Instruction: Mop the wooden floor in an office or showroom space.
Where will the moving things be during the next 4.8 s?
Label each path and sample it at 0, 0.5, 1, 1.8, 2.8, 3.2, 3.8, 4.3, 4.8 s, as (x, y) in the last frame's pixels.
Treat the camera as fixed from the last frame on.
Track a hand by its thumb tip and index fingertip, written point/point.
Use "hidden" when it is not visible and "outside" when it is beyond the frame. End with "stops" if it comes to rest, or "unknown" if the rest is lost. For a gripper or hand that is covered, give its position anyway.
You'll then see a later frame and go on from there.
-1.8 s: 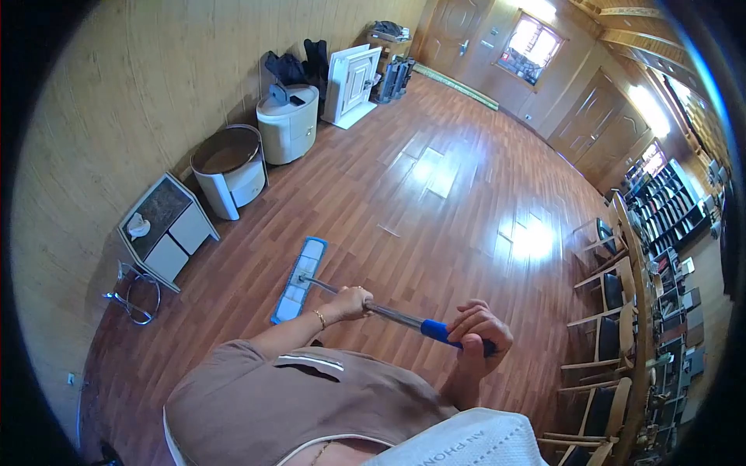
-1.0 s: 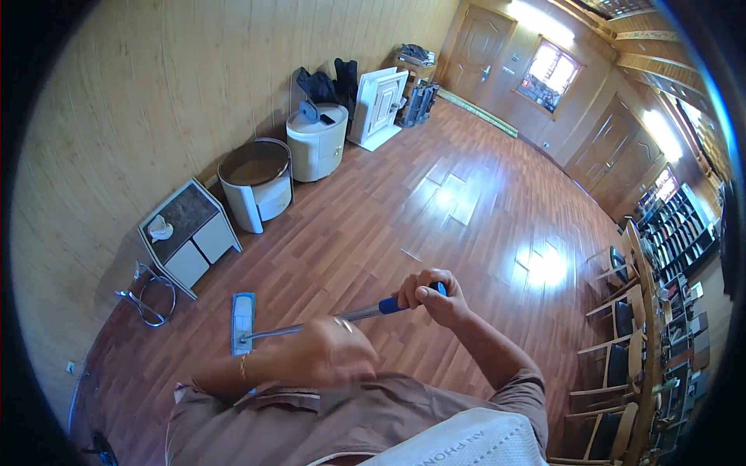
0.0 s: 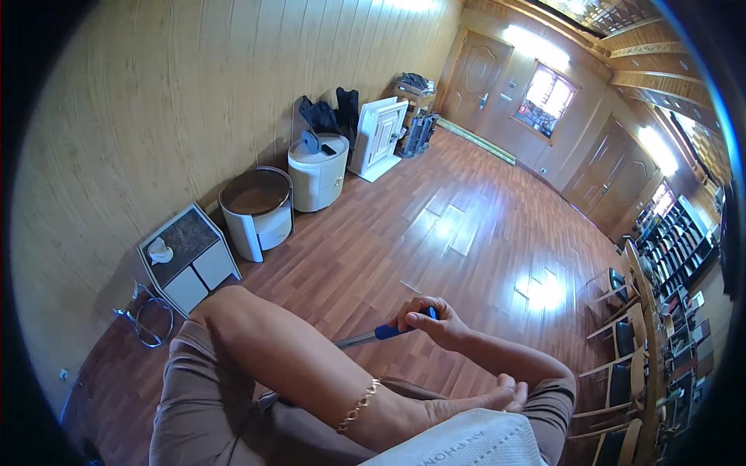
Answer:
blue flat mop with metal handle: (352, 340) (376, 319) (375, 316) (325, 336) (348, 277) (288, 333) (173, 402) (156, 446) (163, 452)
left hand: (492, 382)/(513, 380) (524, 382)/(543, 387) (510, 426)/(527, 423) (322, 344)/(319, 346) (388, 296)/(380, 295) (342, 318)/(332, 327) (218, 381)/(216, 384) (187, 423)/(185, 423) (182, 453)/(185, 457)
right hand: (410, 317)/(406, 324) (409, 301)/(408, 307) (408, 295)/(413, 301) (401, 310)/(406, 315) (449, 297)/(441, 290) (454, 276)/(431, 276) (225, 403)/(230, 393) (184, 410)/(182, 404) (144, 403)/(145, 402)

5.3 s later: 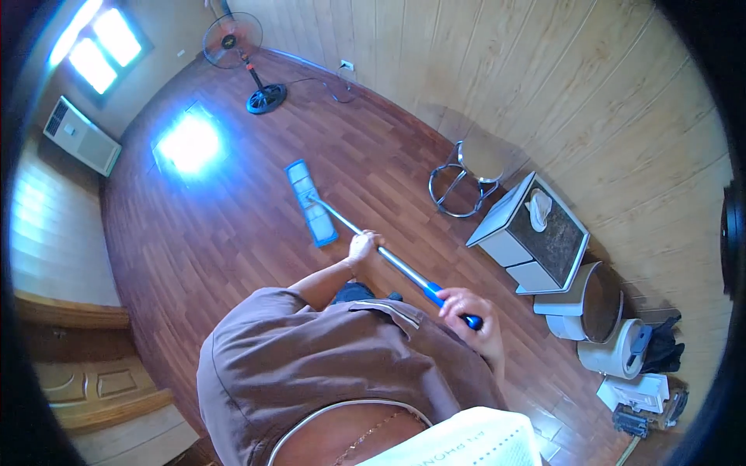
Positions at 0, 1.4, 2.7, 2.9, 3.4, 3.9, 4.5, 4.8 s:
blue flat mop with metal handle: (353, 228) (342, 155) (431, 415) outside (426, 278) (452, 275) (520, 328) (545, 358)
left hand: (380, 252)/(383, 247) (358, 188)/(350, 188) (460, 370)/(463, 360) (458, 354)/(471, 340) (369, 270)/(446, 200) (433, 222)/(440, 204) (531, 319)/(532, 310) (553, 358)/(557, 352)
right hand: (448, 320)/(451, 320) (382, 215)/(381, 219) outside outside/(424, 464) (418, 284)/(426, 290) (435, 278)/(437, 281) (495, 328)/(499, 330) (523, 349)/(526, 351)

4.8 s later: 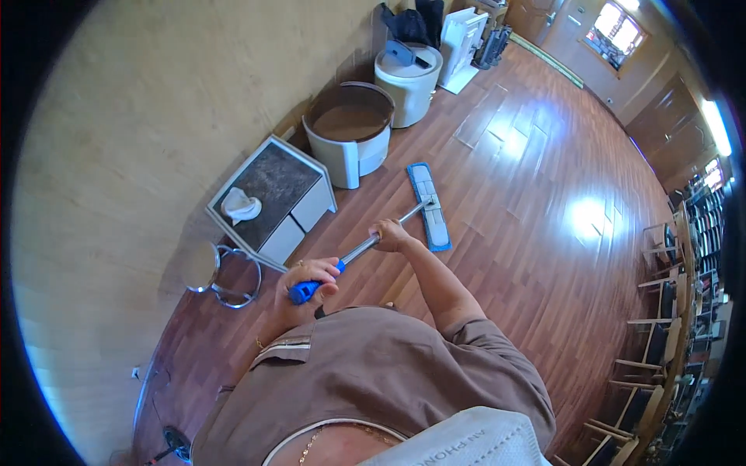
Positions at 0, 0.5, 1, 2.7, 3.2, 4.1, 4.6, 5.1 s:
blue flat mop with metal handle: (369, 241) (442, 193) (459, 180) (472, 141) (480, 197) (472, 283) (463, 326) (499, 277)
left hand: (338, 292)/(332, 283) (393, 251)/(390, 240) (359, 141)/(364, 126) (456, 83)/(461, 81) (453, 189)/(458, 183) (476, 244)/(478, 249) (475, 295)/(479, 298) (499, 247)/(505, 243)
right hand: (372, 243)/(374, 239) (406, 215)/(407, 210) (409, 192)/(413, 190) (469, 178)/(469, 184) (478, 207)/(479, 211) (465, 302)/(463, 303) (449, 345)/(445, 346) (495, 285)/(496, 291)

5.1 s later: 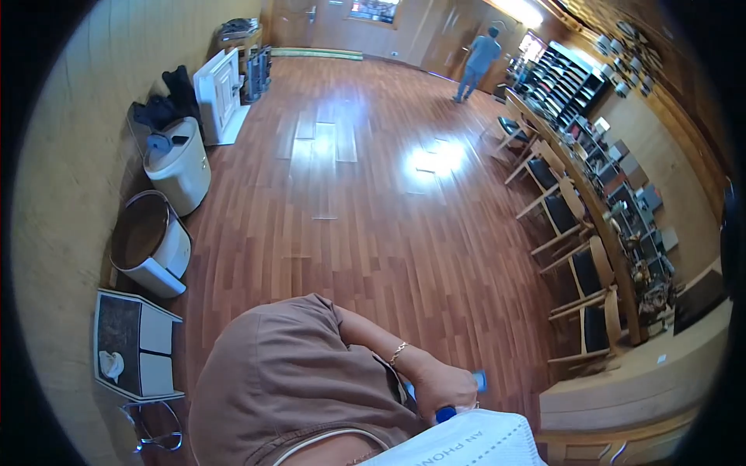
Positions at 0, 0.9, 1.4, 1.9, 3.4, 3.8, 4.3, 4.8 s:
blue flat mop with metal handle: (446, 412) (389, 269) (413, 429) outside outside outside hidden hidden
left hand: (440, 434)/(444, 418) (288, 301)/(312, 265) (376, 401)/(409, 394) outside outside outside outside outside
right hand: (433, 390)/(438, 395) (341, 289)/(347, 289) (390, 405)/(395, 411) outside unknown

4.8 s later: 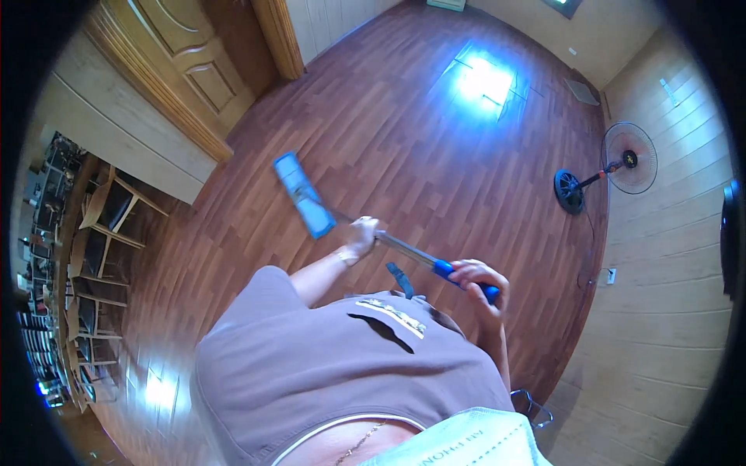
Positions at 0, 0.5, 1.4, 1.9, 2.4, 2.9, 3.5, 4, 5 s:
blue flat mop with metal handle: (385, 238) (403, 300) (504, 275) (499, 286) (453, 162) (339, 137) (327, 253) (362, 243) (364, 196)
left hand: (382, 234)/(372, 233) (377, 281)/(372, 286) (496, 315)/(499, 315) (486, 347)/(491, 339) (464, 205)/(469, 206) (373, 161)/(366, 160) (327, 251)/(321, 265) (366, 238)/(355, 250) (336, 176)/(368, 157)
right hand: (464, 290)/(460, 283) (504, 328)/(495, 320) (516, 423)/(520, 411) (508, 404)/(509, 395) (490, 256)/(493, 253) (414, 183)/(411, 175) (403, 218)/(393, 217) (468, 223)/(458, 218) (285, 203)/(299, 190)

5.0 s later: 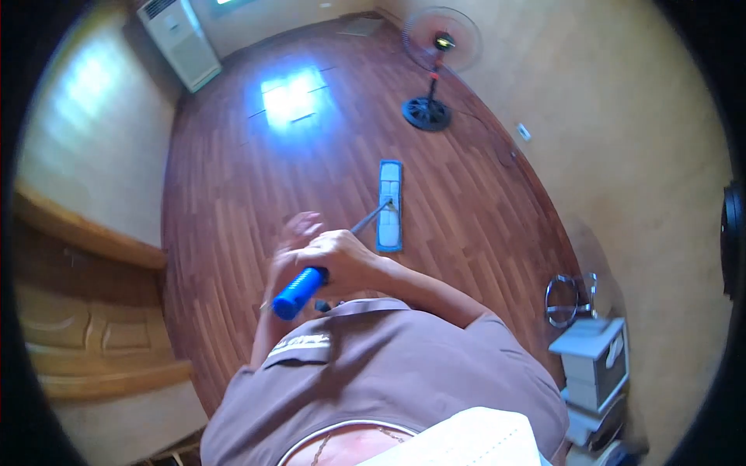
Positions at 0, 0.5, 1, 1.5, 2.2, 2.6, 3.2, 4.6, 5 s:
blue flat mop with metal handle: (357, 228) (339, 236) (341, 186) (381, 257) (367, 208) (372, 216) (379, 206) (403, 203) (402, 208)
left hand: (313, 246)/(314, 216) (273, 282)/(269, 275) (236, 111)/(249, 116) (350, 169)/(346, 178) (248, 151)/(265, 159) (307, 292)/(321, 271) (331, 269)/(340, 249) (385, 234)/(379, 230) (421, 246)/(413, 244)
right hand: (314, 290)/(314, 272) (330, 240)/(337, 237) (347, 210)/(353, 218) (399, 293)/(396, 301) (383, 230)/(387, 241) (364, 219)/(371, 222) (365, 211)/(372, 212) (399, 206)/(406, 206) (392, 210)/(397, 208)

